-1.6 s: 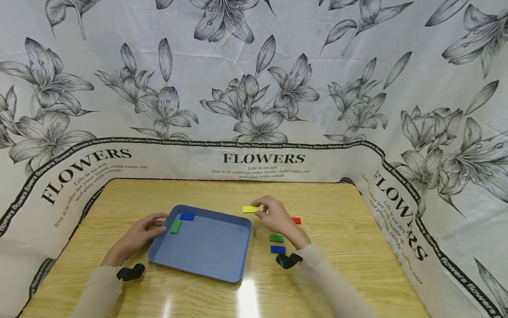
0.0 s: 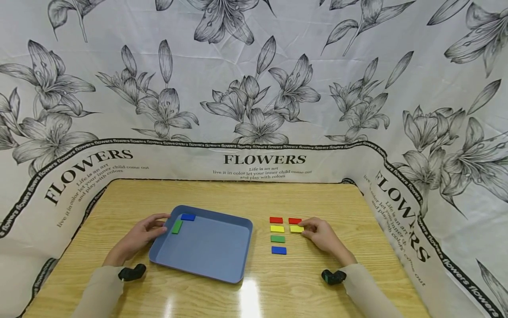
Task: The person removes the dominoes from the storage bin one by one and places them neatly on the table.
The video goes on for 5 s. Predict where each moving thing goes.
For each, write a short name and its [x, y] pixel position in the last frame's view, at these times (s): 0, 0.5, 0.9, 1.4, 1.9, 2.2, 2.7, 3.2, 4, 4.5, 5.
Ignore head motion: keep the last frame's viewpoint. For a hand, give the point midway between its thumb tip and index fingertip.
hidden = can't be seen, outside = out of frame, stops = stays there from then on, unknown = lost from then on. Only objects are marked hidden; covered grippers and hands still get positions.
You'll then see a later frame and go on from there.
right hand: [308, 228] [308, 229] [307, 229] [307, 229] [308, 230] [307, 230] [308, 229] [297, 212] [244, 198] [213, 206] [200, 216]

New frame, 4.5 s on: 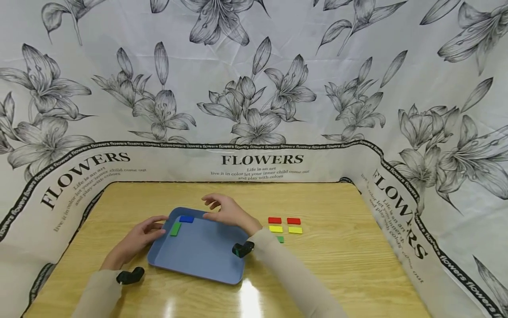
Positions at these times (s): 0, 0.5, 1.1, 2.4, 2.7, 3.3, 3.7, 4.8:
right hand: [211, 207] [198, 217] [190, 224] [186, 227] [184, 229] [184, 233] [185, 235] [196, 229]

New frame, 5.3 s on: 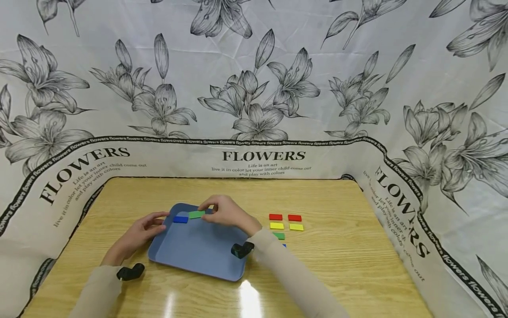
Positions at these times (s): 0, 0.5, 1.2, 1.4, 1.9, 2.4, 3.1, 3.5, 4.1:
green domino: [197, 214] [220, 206] [264, 216] [279, 220] [297, 230] [297, 234] stops
right hand: [209, 214] [232, 206] [275, 215] [289, 220] [308, 230] [309, 235] [308, 237] [308, 237] [298, 215]

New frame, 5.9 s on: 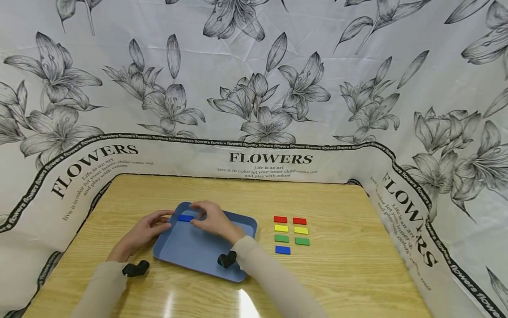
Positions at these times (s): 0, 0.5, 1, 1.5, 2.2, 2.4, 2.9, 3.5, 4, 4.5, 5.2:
blue domino: [186, 218] [185, 218] [185, 218] [185, 218] [186, 222] [185, 222] [185, 225] [186, 230] [204, 215] [226, 214] [269, 226]
right hand: [199, 213] [200, 216] [197, 217] [197, 216] [197, 220] [197, 221] [197, 224] [199, 228] [216, 215] [239, 213] [280, 227]

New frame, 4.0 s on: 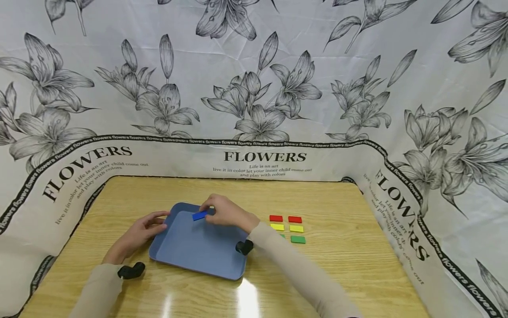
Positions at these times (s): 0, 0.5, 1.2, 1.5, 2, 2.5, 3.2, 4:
blue domino: [200, 215] [222, 212] [265, 223] [280, 236] [295, 249] [299, 249] stops
right hand: [212, 214] [235, 212] [276, 224] [291, 237] [306, 249] [310, 249] stops

